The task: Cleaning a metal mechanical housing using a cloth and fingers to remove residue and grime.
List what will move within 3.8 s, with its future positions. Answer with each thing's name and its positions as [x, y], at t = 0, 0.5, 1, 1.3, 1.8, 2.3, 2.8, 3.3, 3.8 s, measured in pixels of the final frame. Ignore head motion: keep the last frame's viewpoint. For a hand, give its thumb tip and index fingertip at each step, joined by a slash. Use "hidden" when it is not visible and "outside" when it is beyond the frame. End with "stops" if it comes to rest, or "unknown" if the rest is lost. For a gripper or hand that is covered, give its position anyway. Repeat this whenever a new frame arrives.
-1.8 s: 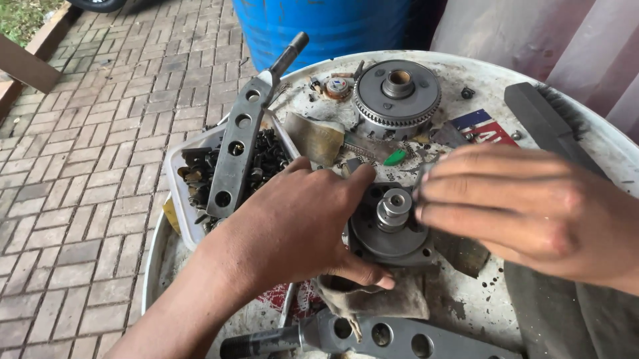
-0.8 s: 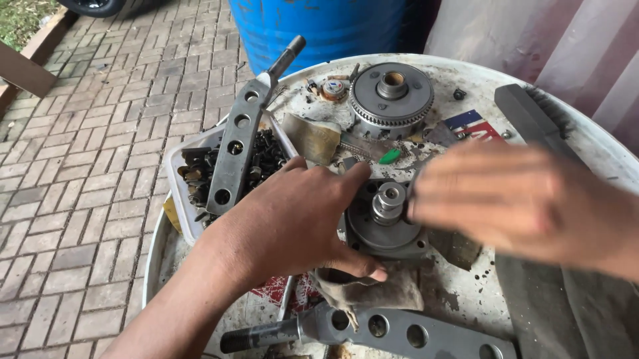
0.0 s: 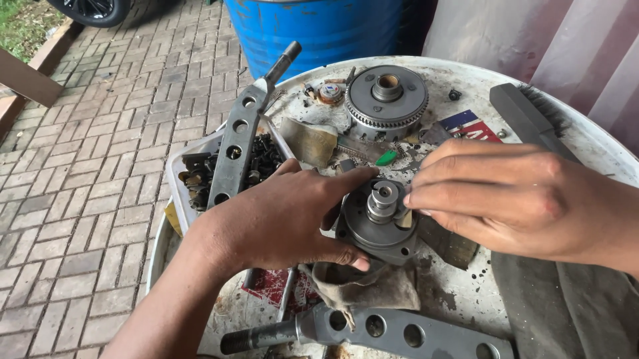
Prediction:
small folded abrasive cloth piece: [404, 215] [404, 219] [394, 221] [416, 209] [402, 209] [409, 192] [404, 209] [407, 223] [389, 240]
right hand: [417, 211]/[409, 200] [427, 210]/[416, 203] [411, 220]/[402, 208] [420, 208]/[409, 195] [410, 207]/[409, 196] [420, 191]/[415, 181] [417, 204]/[415, 196] [418, 223]/[403, 209] [431, 265]/[392, 241]

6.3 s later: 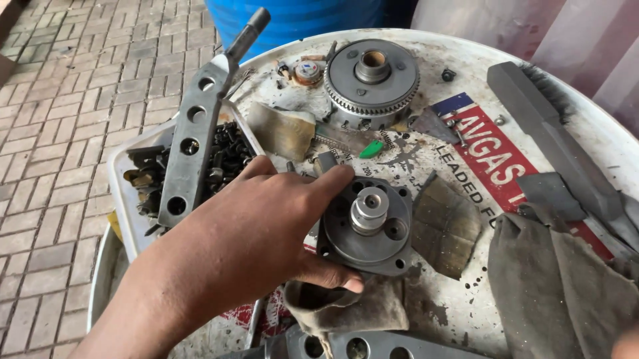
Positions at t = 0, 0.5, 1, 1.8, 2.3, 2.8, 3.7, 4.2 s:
small folded abrasive cloth piece: hidden hidden hidden [401, 206] [395, 243] [398, 244] [407, 188] [399, 234]
left hand: [359, 298]/[349, 183] [362, 299]/[350, 183] [359, 298]/[348, 194] [366, 300]/[344, 197] [370, 300]/[343, 197] [381, 298]/[343, 184] [382, 298]/[349, 187] [383, 299]/[344, 197]

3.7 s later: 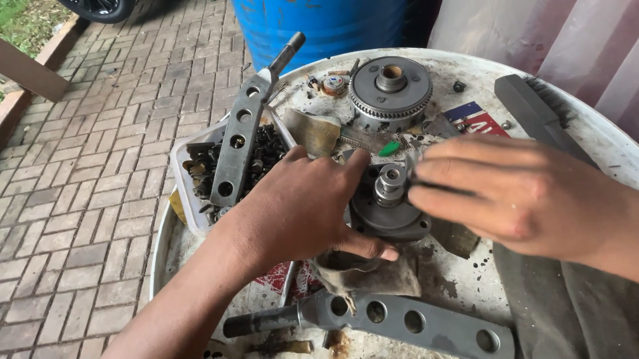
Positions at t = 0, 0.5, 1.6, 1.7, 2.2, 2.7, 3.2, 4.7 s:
small folded abrasive cloth piece: [412, 172] [405, 205] [403, 207] [418, 174] [414, 177] [399, 214] hidden [414, 213]
left hand: [391, 266]/[365, 177] [392, 267]/[360, 185] [393, 266]/[361, 189] [393, 266]/[362, 182] [393, 264]/[360, 187] [393, 267]/[356, 194] stops
right hand: [437, 192]/[415, 195] [437, 225]/[413, 216] [428, 226]/[410, 218] [442, 182]/[422, 190] [434, 209]/[417, 206] [432, 233]/[409, 223] [426, 234]/[410, 224] [438, 250]/[410, 237]

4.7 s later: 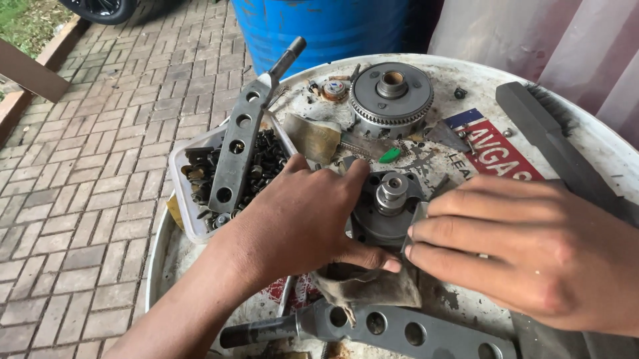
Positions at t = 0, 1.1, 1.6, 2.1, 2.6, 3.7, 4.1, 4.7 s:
small folded abrasive cloth piece: [415, 223] [432, 216] [429, 223] [435, 233] [408, 239] [403, 246] [412, 241] [411, 242]
left hand: [397, 280]/[355, 197] [411, 201]/[390, 180] [411, 201]/[390, 183] [414, 200]/[392, 181] [409, 199]/[397, 176] [410, 200]/[382, 181] [409, 202]/[386, 177] [412, 202]/[378, 187]
right hand: [441, 263]/[412, 248] [432, 256]/[419, 249] [429, 261]/[420, 254] [434, 238]/[427, 242] [425, 262]/[398, 248] [430, 271]/[406, 247] [437, 264]/[404, 250] [440, 258]/[402, 245]

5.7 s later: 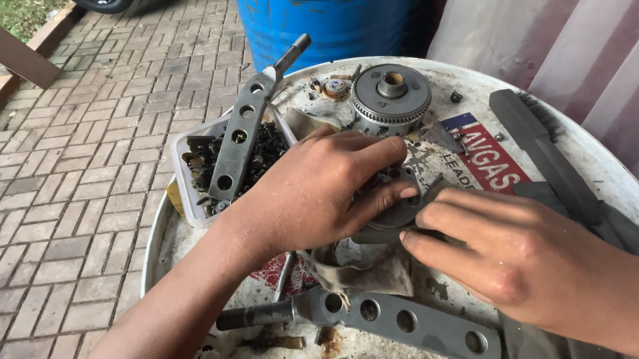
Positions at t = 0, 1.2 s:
small folded abrasive cloth piece: [421, 230] [422, 202]
right hand: [438, 244]/[409, 235] [423, 244]/[408, 223]

